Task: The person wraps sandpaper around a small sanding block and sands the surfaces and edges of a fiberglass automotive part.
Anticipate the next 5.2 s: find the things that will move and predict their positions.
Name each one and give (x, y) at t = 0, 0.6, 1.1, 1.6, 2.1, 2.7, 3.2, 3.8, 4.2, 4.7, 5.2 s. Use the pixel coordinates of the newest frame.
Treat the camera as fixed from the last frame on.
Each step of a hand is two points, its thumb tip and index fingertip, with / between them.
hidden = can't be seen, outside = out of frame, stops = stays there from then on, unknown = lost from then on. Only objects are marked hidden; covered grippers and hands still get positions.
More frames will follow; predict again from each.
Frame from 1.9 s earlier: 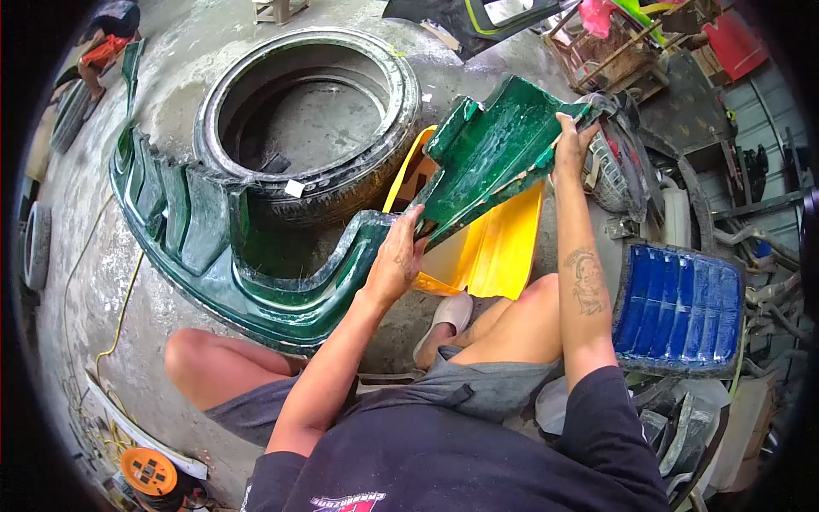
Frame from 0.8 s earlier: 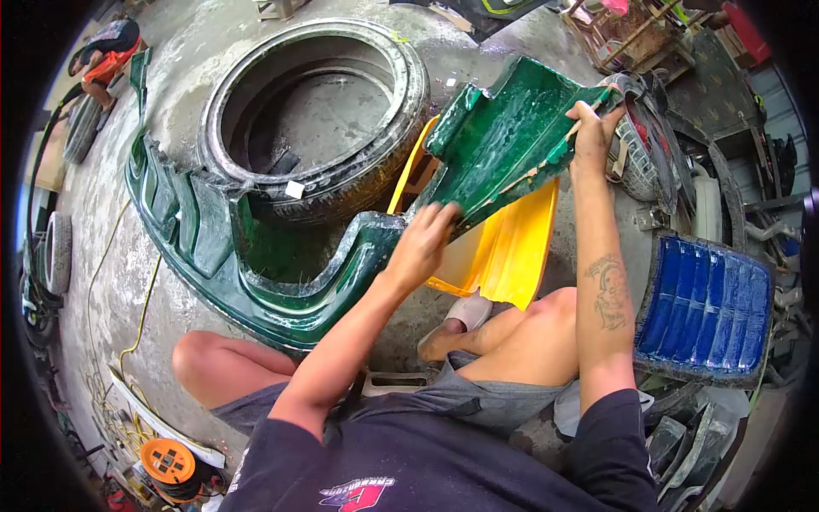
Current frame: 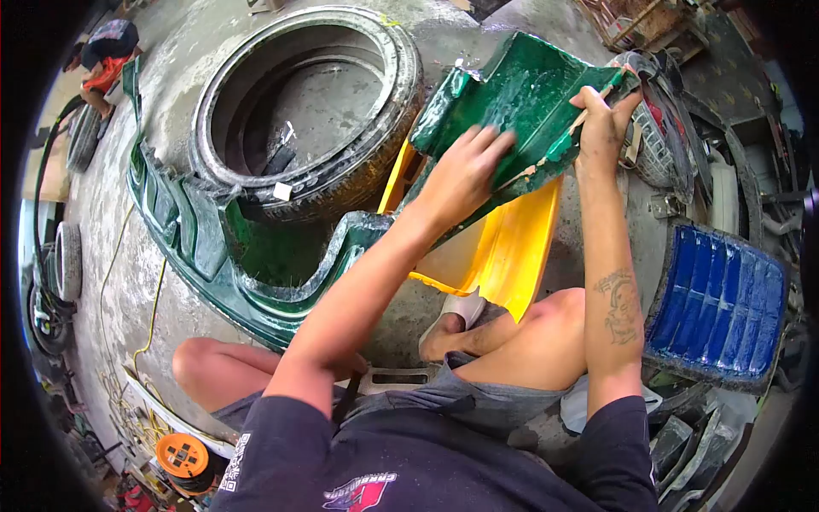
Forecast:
green fiberglass bumper part: (357, 243) (359, 244) (345, 250) (366, 247) (364, 235) (373, 241) (357, 242) (360, 242) (351, 235) (353, 246) (352, 234)
left hand: (494, 164)/(512, 140) (460, 211)/(472, 190) (446, 215)/(459, 191) (468, 195)/(481, 175) (498, 147)/(515, 121) (483, 175)/(497, 156) (496, 162)/(508, 137) (480, 166)/(489, 142) (507, 128)/(517, 107) (500, 156)/(509, 132) (521, 94)/(529, 75)
right hand: (579, 93)/(613, 70) (577, 89)/(613, 69) (583, 91)/(610, 66) (581, 90)/(614, 76) (583, 88)/(621, 64) (584, 93)/(623, 68) (584, 89)/(626, 64) stops

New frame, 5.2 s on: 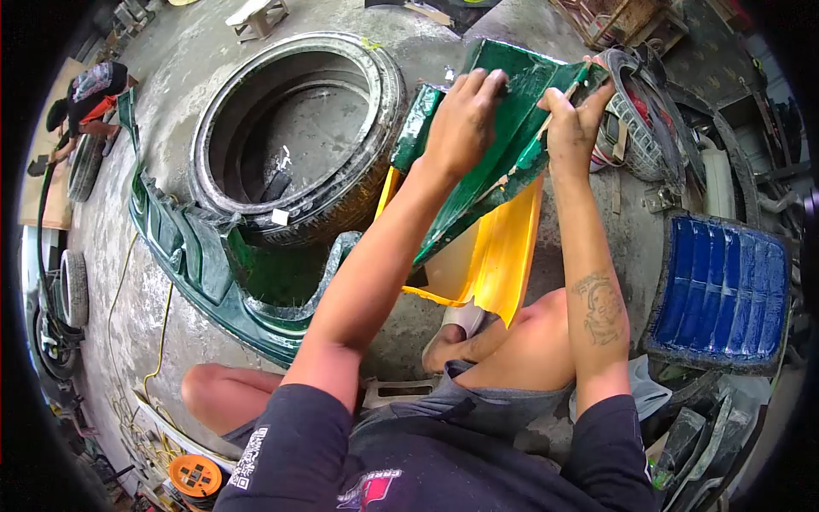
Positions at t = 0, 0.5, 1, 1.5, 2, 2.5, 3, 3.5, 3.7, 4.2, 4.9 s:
green fiberglass bumper part: (343, 253) (343, 253) (336, 253) (362, 264) (353, 263) (341, 270) (352, 263) stops
dark sandpaper piece: hidden hidden hidden hidden hidden (396, 244) (418, 241) (416, 243) (466, 191) hidden hidden
left hand: (492, 108)/(497, 88) (487, 123)/(493, 102) (478, 101)/(488, 73) (462, 266)/(469, 246) (465, 267)/(469, 255) (408, 256)/(395, 227) (422, 246)/(421, 225) (423, 246)/(421, 226) (459, 208)/(457, 187) (435, 231)/(434, 212) (443, 222)/(442, 202)
right hand: (550, 91)/(590, 61) (550, 92)/(588, 64) (550, 92)/(589, 63) (548, 93)/(586, 67) (546, 90)/(583, 66) (548, 80)/(536, 78) (556, 86)/(541, 83) stops

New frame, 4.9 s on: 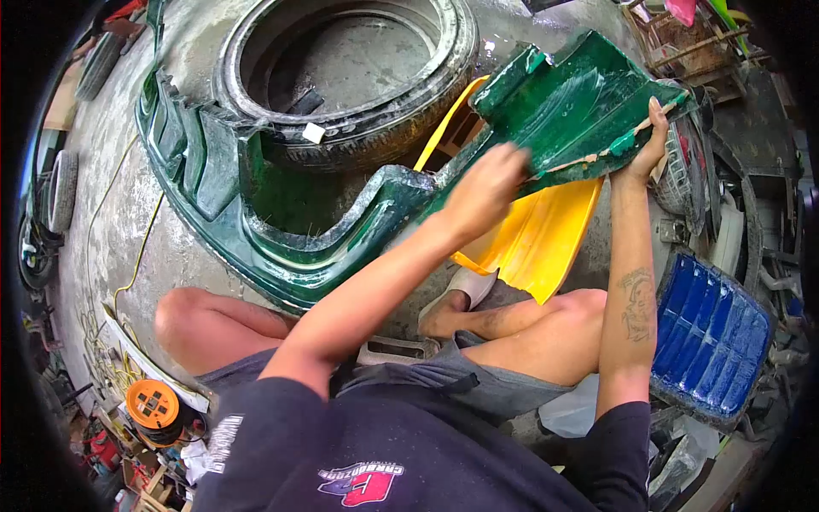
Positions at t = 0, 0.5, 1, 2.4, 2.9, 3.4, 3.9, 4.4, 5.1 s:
dark sandpaper piece: hidden (532, 161) (439, 208) hidden hidden hidden hidden hidden (453, 205)
left hand: (509, 185)/(516, 164) (522, 169)/(528, 141) (447, 214)/(446, 188) (500, 188)/(506, 167) (481, 199)/(483, 185) (458, 214)/(461, 197) (470, 202)/(471, 190) (499, 151)/(512, 135) (454, 206)/(457, 192)
right hand: (657, 107)/(644, 89) (657, 106)/(644, 90) (657, 107)/(641, 89) (652, 102)/(638, 87) (649, 104)/(636, 87) (648, 111)/(638, 91) (651, 111)/(635, 91) (642, 101)/(629, 83) (643, 101)/(628, 84)

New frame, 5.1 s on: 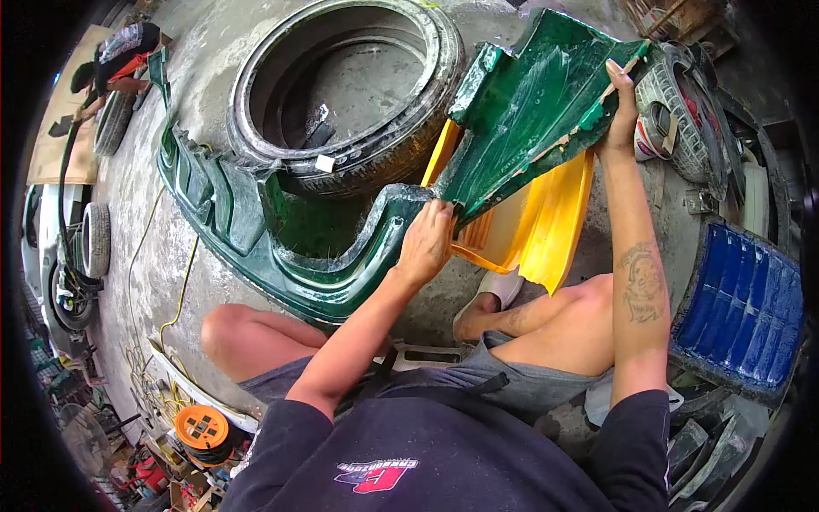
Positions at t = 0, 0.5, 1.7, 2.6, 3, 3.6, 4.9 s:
dark sandpaper piece: (456, 211) hidden (454, 173) hidden hidden (460, 128) hidden
left hand: (458, 211)/(457, 198) (462, 189)/(458, 170) (458, 185)/(452, 169) (480, 146)/(481, 130) (485, 155)/(486, 133) (464, 143)/(457, 119) (493, 185)/(499, 162)

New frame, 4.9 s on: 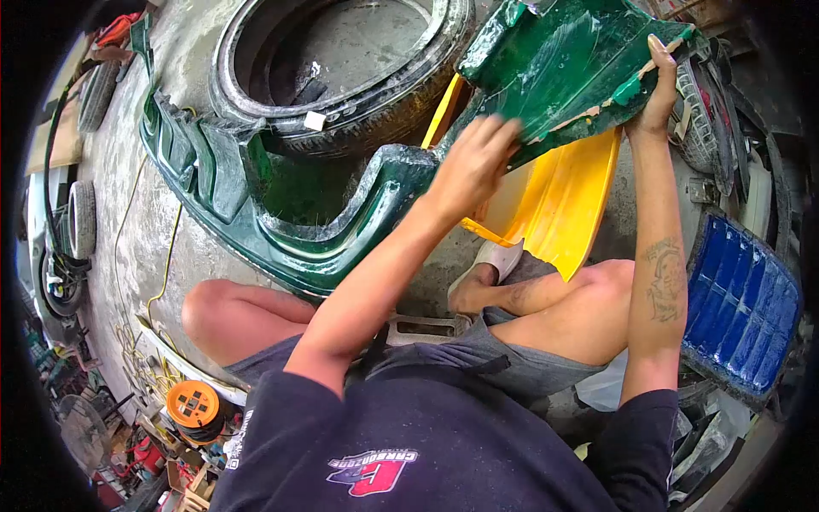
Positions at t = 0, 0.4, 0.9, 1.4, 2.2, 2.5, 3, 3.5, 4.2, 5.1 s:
left hand: (508, 152)/(517, 127) (530, 135)/(536, 113) (496, 158)/(501, 137) (477, 171)/(483, 150) (491, 135)/(497, 113) (513, 112)/(518, 88) (545, 87)/(555, 69) (534, 99)/(541, 80) (522, 203)/(529, 186) (509, 244)/(506, 213)

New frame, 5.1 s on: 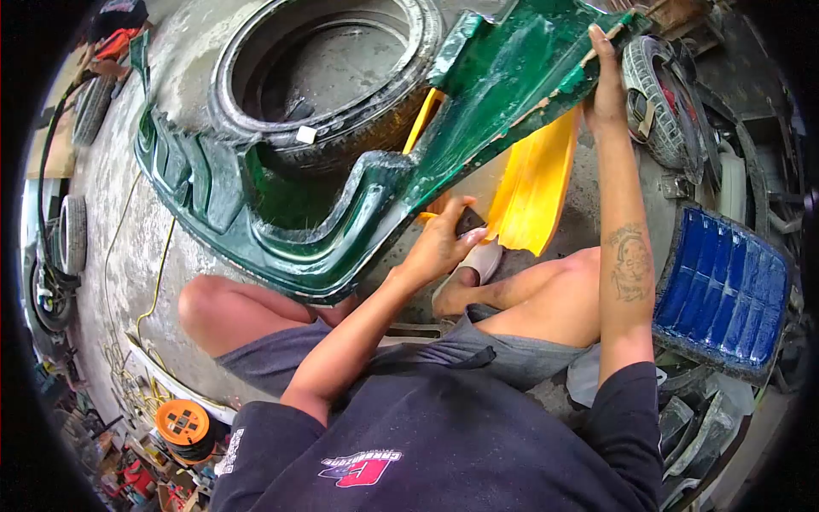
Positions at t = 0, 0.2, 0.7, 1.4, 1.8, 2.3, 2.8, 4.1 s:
dark sandpaper piece: (468, 223) (423, 258) (414, 242) (408, 247) (413, 245) (426, 237) (487, 199) hidden
small black sanding block: hidden (415, 269) (404, 256) (397, 259) (392, 243) (400, 233) (400, 250) (346, 205)
left hand: (482, 232)/(478, 205) (425, 234)/(441, 234) (403, 217)/(426, 220) (395, 212)/(429, 227) (383, 207)/(410, 213) (407, 220)/(400, 198) (402, 219)/(402, 202) (333, 225)/(367, 190)
right hand: (596, 33)/(583, 24) (593, 27)/(580, 19) (610, 90)/(645, 79) (422, 250)/(429, 230) (425, 251)/(441, 237) (430, 237)/(442, 223) (459, 211)/(489, 201) (557, 392)/(572, 373)

